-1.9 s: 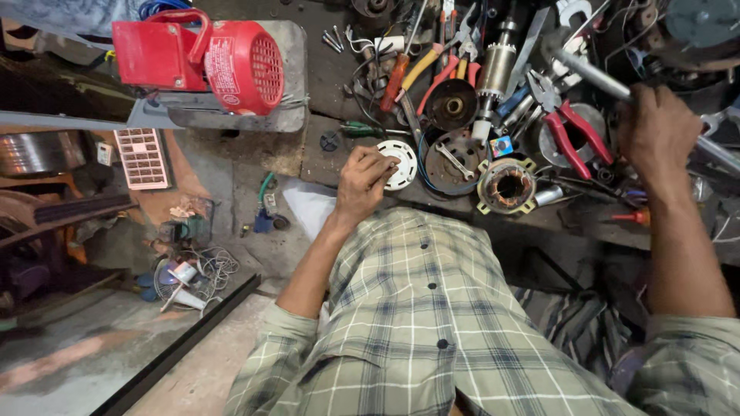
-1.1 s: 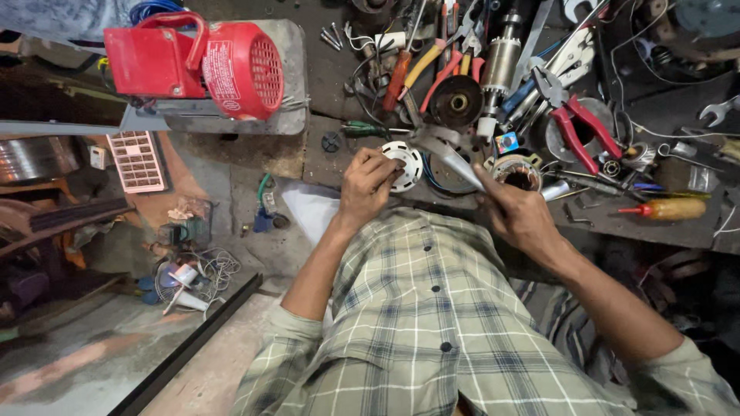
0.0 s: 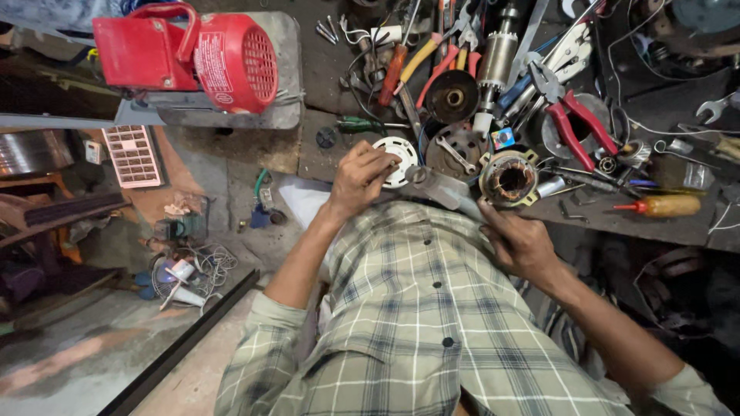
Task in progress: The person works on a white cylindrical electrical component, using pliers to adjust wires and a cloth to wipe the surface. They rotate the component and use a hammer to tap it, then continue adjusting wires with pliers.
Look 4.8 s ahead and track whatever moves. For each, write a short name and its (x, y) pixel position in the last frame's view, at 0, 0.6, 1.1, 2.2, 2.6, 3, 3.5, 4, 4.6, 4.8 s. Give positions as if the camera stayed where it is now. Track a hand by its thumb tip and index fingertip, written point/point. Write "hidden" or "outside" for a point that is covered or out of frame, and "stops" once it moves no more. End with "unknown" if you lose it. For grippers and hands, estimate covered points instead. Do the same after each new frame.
white cylindrical motor with black band: (395, 161) (396, 160) (394, 160) (378, 160) stops
claw hammer with metal handle: (486, 215) (488, 213) (501, 206) (467, 223) (471, 227) (466, 216) (486, 234) (483, 210) (484, 206) (471, 210)
left hand: (393, 170)/(397, 159) (391, 170)/(398, 159) (396, 166)/(393, 157) (380, 162)/(377, 157) (383, 164)/(381, 155) (381, 169)/(382, 158) (383, 166)/(383, 155) (383, 164)/(379, 156) (372, 163)/(383, 152) (368, 168)/(381, 152)
right hand: (482, 231)/(477, 197) (488, 224)/(480, 192) (495, 218)/(491, 186) (469, 240)/(459, 207) (465, 243)/(460, 206) (467, 232)/(458, 199) (472, 244)/(453, 215) (483, 223)/(478, 194) (484, 218)/(479, 190) (474, 222)/(469, 194)

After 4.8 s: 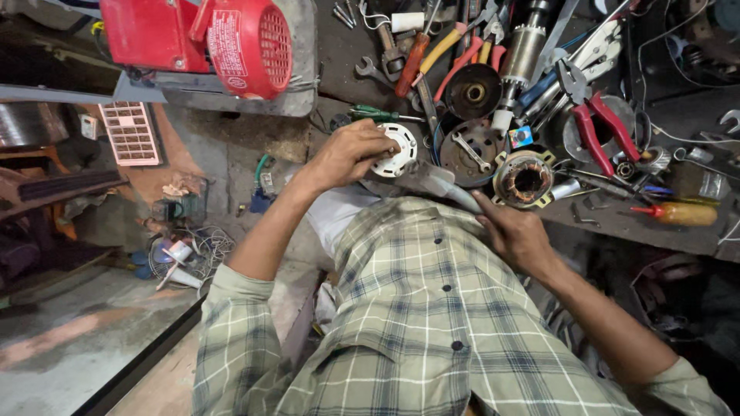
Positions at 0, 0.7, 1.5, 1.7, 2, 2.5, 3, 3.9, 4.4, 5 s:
white cylindrical motor with black band: (393, 149) (389, 149) (390, 149) (388, 148) (393, 153) (386, 161) stops
claw hammer with metal handle: (483, 209) (488, 205) (492, 191) (489, 192) (490, 197) (479, 192) (485, 149) (486, 180) (485, 191) (478, 192)
left hand: (380, 160)/(395, 144) (392, 156)/(387, 145) (390, 156)/(396, 135) (397, 146)/(391, 141) (393, 159)/(396, 151) (387, 167)/(389, 158) stops
right hand: (485, 222)/(482, 192) (489, 216)/(488, 186) (490, 199)/(493, 172) (486, 201)/(490, 173) (486, 205)/(492, 178) (478, 201)/(479, 171) (481, 158)/(471, 128) (485, 187)/(486, 159) (483, 205)/(482, 174) (477, 204)/(473, 174)

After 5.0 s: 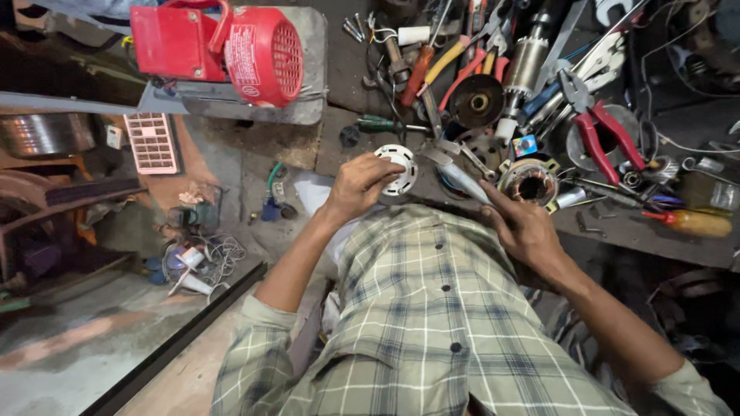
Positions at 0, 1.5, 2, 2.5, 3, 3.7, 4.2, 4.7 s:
white cylindrical motor with black band: (395, 170) (396, 169) (395, 160) (386, 140) (383, 145) (384, 158) (397, 166) (394, 164)
claw hammer with metal handle: (488, 201) (484, 233) (510, 215) (519, 229) (489, 195) (497, 192) (493, 200) (490, 221)
left hand: (396, 178)/(398, 169) (396, 176)/(393, 168) (382, 139)/(387, 124) (358, 106)/(390, 104) (355, 115)/(385, 112) (384, 154)/(379, 133) (400, 167)/(399, 159) (360, 129)/(367, 130)
right hand: (487, 213)/(483, 183) (475, 248)/(468, 217) (503, 225)/(502, 221) (482, 208)/(485, 207) (482, 204)/(494, 208) (495, 200)/(506, 211) (491, 207)/(492, 222) (484, 220)/(492, 229)

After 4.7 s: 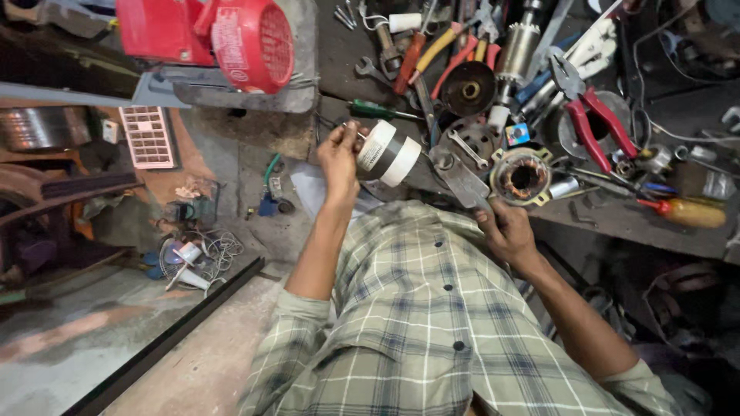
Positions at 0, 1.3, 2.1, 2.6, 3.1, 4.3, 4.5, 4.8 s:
white cylindrical motor with black band: (388, 154) (382, 146) (385, 141) (393, 151) (382, 142) (369, 137) stops
claw hammer with metal handle: (486, 210) (474, 196) (466, 148) (466, 139) (498, 154) (481, 174) (484, 184) (477, 186)
left hand: (354, 118)/(361, 119) (350, 122)/(354, 128) (362, 162)/(359, 159) (366, 166)/(364, 164) (362, 163)/(361, 167) (343, 146)/(339, 144) (372, 151)/(353, 105) (387, 151)/(361, 102)
right hand: (479, 210)/(487, 219) (464, 198)/(476, 206) (468, 150)/(468, 174) (467, 142)/(474, 171) (498, 163)/(489, 193) (478, 176)/(477, 195) (483, 190)/(482, 207) (473, 187)/(471, 201)

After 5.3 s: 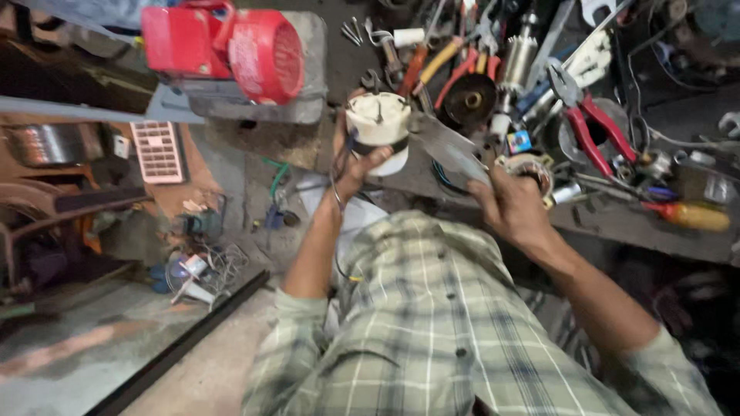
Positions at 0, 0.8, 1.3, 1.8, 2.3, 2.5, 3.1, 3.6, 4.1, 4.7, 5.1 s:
white cylindrical motor with black band: (377, 132) (370, 132) (380, 136) (404, 128) (398, 146) (396, 153) (393, 132) (362, 104) (355, 83) stops
claw hammer with metal handle: (483, 177) (499, 179) (611, 81) (599, 60) stops
red-handled combination pliers: (585, 117) (585, 117) (585, 117) (585, 117) (585, 117) (585, 117) (585, 117) (576, 118) (474, 162) (447, 183) (454, 148)
left hand: (389, 152)/(363, 93) (383, 165)/(352, 95) (386, 166)/(357, 99) (413, 159)/(369, 90) (382, 158)/(377, 122) (378, 154)/(374, 121) (376, 149)/(387, 114) (311, 106)/(358, 75) (296, 95)/(354, 46) (296, 106)/(346, 45) (315, 100)/(320, 62)
right hand: (474, 185)/(489, 193) (490, 181)/(492, 179) (564, 72)/(579, 72) (428, 164)/(421, 167) (426, 181)/(411, 188) (423, 198)/(404, 206) (424, 171)/(424, 173) (566, 139)/(586, 131) (480, 196)/(477, 185) (463, 210)/(458, 205) (462, 186)/(470, 164)

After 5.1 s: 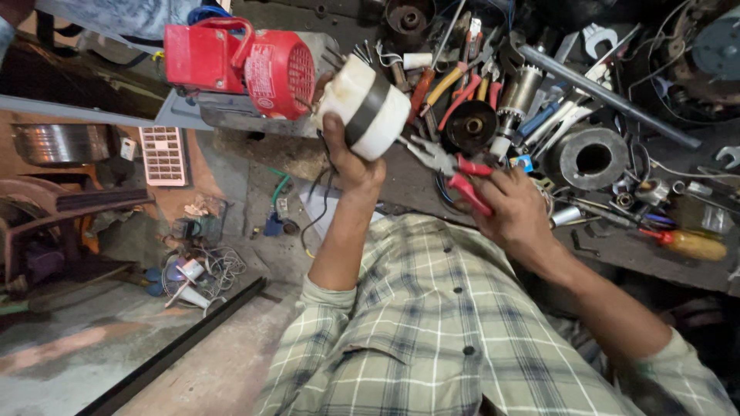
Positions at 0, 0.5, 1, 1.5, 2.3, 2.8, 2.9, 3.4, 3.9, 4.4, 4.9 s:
white cylindrical motor with black band: (363, 107) (370, 108) (368, 112) (363, 102) (364, 101) (371, 100) (372, 100) (359, 101) (359, 101) (303, 75) (356, 114)
red-handled combination pliers: (457, 171) (454, 201) (453, 191) (449, 184) (451, 180) (456, 179) (457, 183) (445, 191) (455, 167) (474, 189) (460, 169)
left hand: (324, 118)/(331, 82) (322, 110)/(345, 75) (327, 116)/(340, 77) (336, 120)/(333, 69) (336, 116)/(333, 64) (343, 115)/(343, 64) (341, 115)/(346, 66) (318, 115)/(335, 64) (326, 113)/(324, 75) (264, 100)/(278, 73) (311, 109)/(350, 86)
right hand: (464, 208)/(472, 187) (484, 223)/(472, 225) (460, 233)/(463, 212) (456, 226)/(457, 201) (460, 220)/(465, 191) (464, 217)/(475, 193) (467, 222)/(463, 207) (471, 216)/(455, 218) (456, 220)/(462, 189) (490, 219)/(496, 203) (460, 198)/(480, 181)

